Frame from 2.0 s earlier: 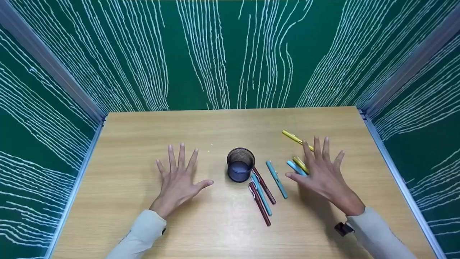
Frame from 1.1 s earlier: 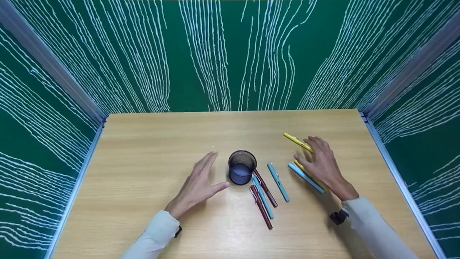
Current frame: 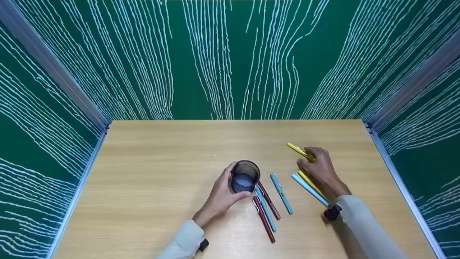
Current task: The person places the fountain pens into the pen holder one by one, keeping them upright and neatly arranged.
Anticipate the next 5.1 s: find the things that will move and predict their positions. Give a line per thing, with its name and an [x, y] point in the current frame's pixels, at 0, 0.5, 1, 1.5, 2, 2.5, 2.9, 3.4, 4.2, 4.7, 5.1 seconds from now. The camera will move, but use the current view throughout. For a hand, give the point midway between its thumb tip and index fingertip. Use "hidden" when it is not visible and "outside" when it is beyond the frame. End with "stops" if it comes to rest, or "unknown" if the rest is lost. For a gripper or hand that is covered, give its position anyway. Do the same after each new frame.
yellow fountain pen: [303, 153] [302, 152] [302, 156] [307, 152] [307, 153] [304, 156] [298, 160] [290, 160] [281, 159] [274, 157] [264, 160]
right hand: [312, 153] [307, 151] [308, 153] [315, 150] [315, 152] [313, 155] [306, 158] [298, 158] [290, 157] [284, 156] [274, 159]

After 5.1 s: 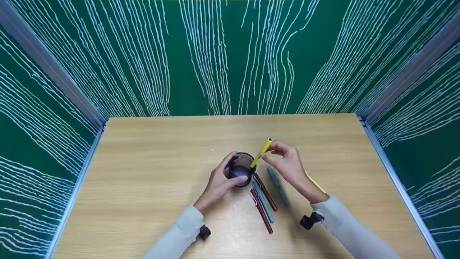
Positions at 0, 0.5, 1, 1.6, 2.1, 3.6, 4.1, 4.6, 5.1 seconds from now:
yellow fountain pen: [261, 153] [252, 163] [252, 168] [244, 171] stops
yellow fountain pen: [313, 181] [313, 181] [313, 181] [313, 181] [313, 181] [313, 181] [310, 178] [311, 174] [309, 167]
right hand: [271, 152] [263, 162] [262, 165] [283, 158] [302, 159] [317, 172] [316, 173] [318, 169] [317, 164]

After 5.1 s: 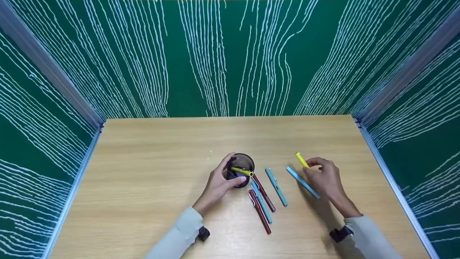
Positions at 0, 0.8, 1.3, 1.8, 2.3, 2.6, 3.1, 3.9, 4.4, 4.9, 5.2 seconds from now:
yellow fountain pen: [307, 167] [296, 165] [289, 163] [280, 160] [273, 157] [269, 154] [265, 155] [263, 158] [260, 162] [254, 165] [252, 166]
right hand: [314, 165] [303, 160] [299, 160] [290, 158] [284, 155] [280, 153] [276, 153] [275, 157] [272, 161] [267, 165] [267, 165]

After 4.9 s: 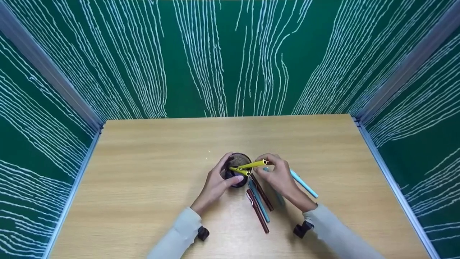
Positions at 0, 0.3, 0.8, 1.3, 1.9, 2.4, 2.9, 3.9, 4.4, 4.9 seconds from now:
yellow fountain pen: [252, 165] [249, 165] [241, 170] stops
right hand: [264, 164] [264, 164] [277, 163] [294, 165] [302, 170] [304, 174] [304, 175] [304, 174] [306, 171] [306, 169]

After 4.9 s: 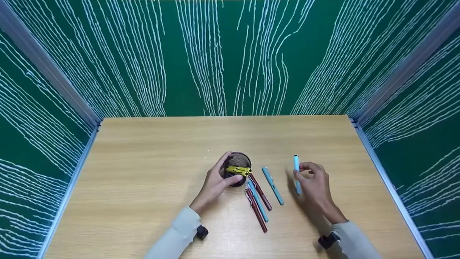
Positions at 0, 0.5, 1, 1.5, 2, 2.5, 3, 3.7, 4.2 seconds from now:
light blue fountain pen: [298, 175] [294, 171] [285, 166] [278, 160] [270, 156] [262, 153] [258, 155] [254, 163] [253, 163]
right hand: [305, 168] [302, 166] [296, 164] [290, 159] [281, 154] [273, 152] [269, 155] [266, 161] [266, 162]

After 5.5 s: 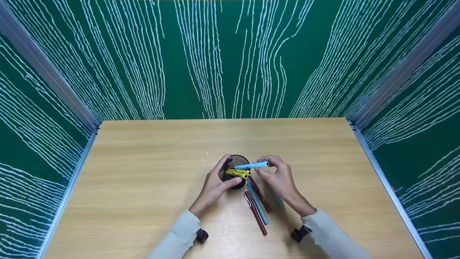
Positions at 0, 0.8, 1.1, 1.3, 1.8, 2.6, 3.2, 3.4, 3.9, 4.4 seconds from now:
light blue fountain pen: [252, 165] [251, 165] [250, 165] [242, 167] stops
right hand: [266, 164] [266, 163] [266, 163] [266, 164] [270, 165] [279, 177] [280, 180] stops

